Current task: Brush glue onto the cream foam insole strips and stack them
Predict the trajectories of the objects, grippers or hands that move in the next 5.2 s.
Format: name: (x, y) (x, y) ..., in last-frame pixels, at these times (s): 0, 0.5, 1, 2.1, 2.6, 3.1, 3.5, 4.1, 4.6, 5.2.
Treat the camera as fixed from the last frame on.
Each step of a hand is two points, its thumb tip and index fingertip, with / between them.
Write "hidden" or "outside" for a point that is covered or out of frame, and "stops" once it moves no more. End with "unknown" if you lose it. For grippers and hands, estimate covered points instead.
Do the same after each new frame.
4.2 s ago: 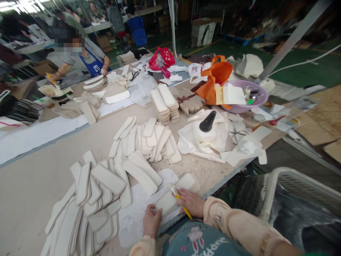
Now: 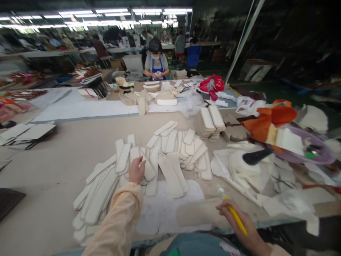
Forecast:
yellow glue brush: (234, 215) (245, 226) (254, 236) (207, 217) (206, 216) (237, 211) (215, 224) (222, 218) (238, 219) (216, 224)
cream foam strip with backing: (135, 158) (141, 163) stops
beige backing strip: (198, 213) (211, 220) (212, 211) (206, 210) stops
left hand: (147, 163)/(145, 158) (195, 238)/(192, 213) (195, 226)/(191, 207) (177, 223)/(185, 219) stops

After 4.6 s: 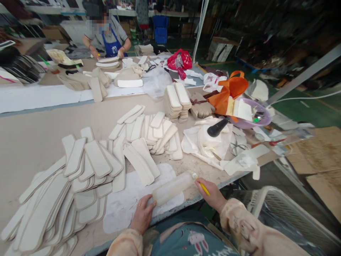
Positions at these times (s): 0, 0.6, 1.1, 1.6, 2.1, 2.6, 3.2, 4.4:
yellow glue brush: (202, 186) (183, 197) (173, 196) (175, 196) (200, 184) (192, 196) (204, 199) (210, 188)
cream foam insole strip: (139, 166) (139, 166) (139, 166) (139, 166) (139, 166) (139, 166) (138, 167) (181, 194)
left hand: (149, 207)/(156, 203) (150, 207)/(156, 203) (151, 207)/(156, 203) (150, 207)/(156, 204) (150, 207)/(155, 204) (151, 207)/(155, 205) (148, 184)/(146, 176) (163, 208)/(159, 217)
right hand: (197, 185)/(195, 186) (173, 197)/(173, 203) (166, 195)/(166, 200) (166, 194)/(166, 200) (194, 181)/(193, 186) (186, 196)/(183, 195) (197, 201)/(193, 194) (199, 189)/(204, 186)

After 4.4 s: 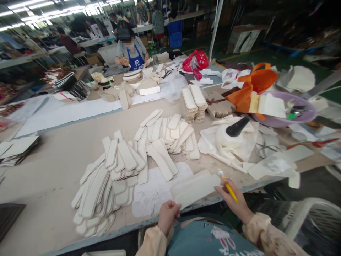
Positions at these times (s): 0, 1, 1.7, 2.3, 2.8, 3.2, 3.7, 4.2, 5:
yellow glue brush: (229, 188) (215, 182) (214, 181) (210, 187) (215, 185) (221, 189) (226, 184) (218, 175) (223, 162)
beige backing strip: (191, 181) hidden hidden hidden hidden hidden (201, 184) (198, 181) (196, 172)
cream foam insole strip: (198, 191) (190, 184) (191, 183) (189, 185) (191, 184) (193, 185) (201, 183) (199, 179) (195, 171)
left hand: (181, 202)/(177, 209) (175, 194)/(173, 199) (174, 194)/(173, 200) (173, 193)/(172, 200) (173, 194)/(169, 189) (173, 194)/(170, 189) (185, 183)/(178, 176) (180, 164)/(174, 160) (168, 180)/(168, 176)
right hand: (217, 188)/(222, 186) (210, 181)/(210, 180) (212, 179)/(210, 177) (205, 190)/(204, 185) (212, 184)/(207, 181) (218, 187)/(212, 183) (218, 187)/(218, 179) (203, 176)/(206, 173) (202, 164)/(209, 161)

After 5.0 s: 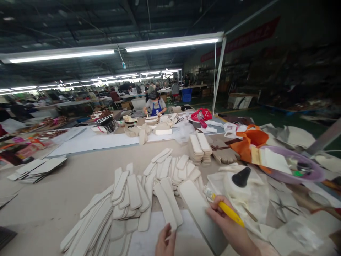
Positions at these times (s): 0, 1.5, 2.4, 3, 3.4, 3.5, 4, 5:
yellow glue brush: (228, 210) (216, 217) (217, 213) (209, 211) (206, 210) (204, 210) (228, 241) (226, 247)
beige backing strip: (202, 216) (177, 207) (174, 204) (180, 218) (149, 206) (138, 200) hidden hidden
cream foam insole strip: (201, 215) (177, 205) (173, 203) (183, 217) (151, 206) (140, 200) (141, 195) (140, 193)
left hand: (175, 225)/(174, 222) (151, 184)/(153, 182) (153, 185)/(154, 181) (152, 209)/(154, 207) (136, 201)/(138, 202) (133, 191)/(133, 194) (141, 182)/(142, 180) outside
right hand: (208, 209)/(215, 207) (198, 219)/(205, 212) (200, 214)/(207, 212) unknown

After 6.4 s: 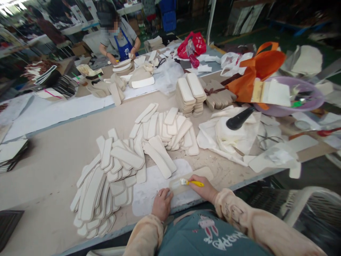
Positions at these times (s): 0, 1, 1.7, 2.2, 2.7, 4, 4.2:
yellow glue brush: (193, 183) (191, 189) (217, 181) (206, 187) (194, 190) (226, 187) (229, 186)
left hand: (167, 201)/(174, 194) (167, 200)/(173, 194) (165, 200)/(173, 193) (165, 200)/(174, 193) (166, 198)/(174, 193) (168, 176)/(166, 170) (158, 173)/(160, 171)
right hand: (191, 183)/(189, 185) (189, 190)/(187, 191) (216, 182)/(213, 180) (206, 186)/(203, 186) (192, 191)/(190, 192) (221, 190)/(218, 181) (222, 187)/(219, 179)

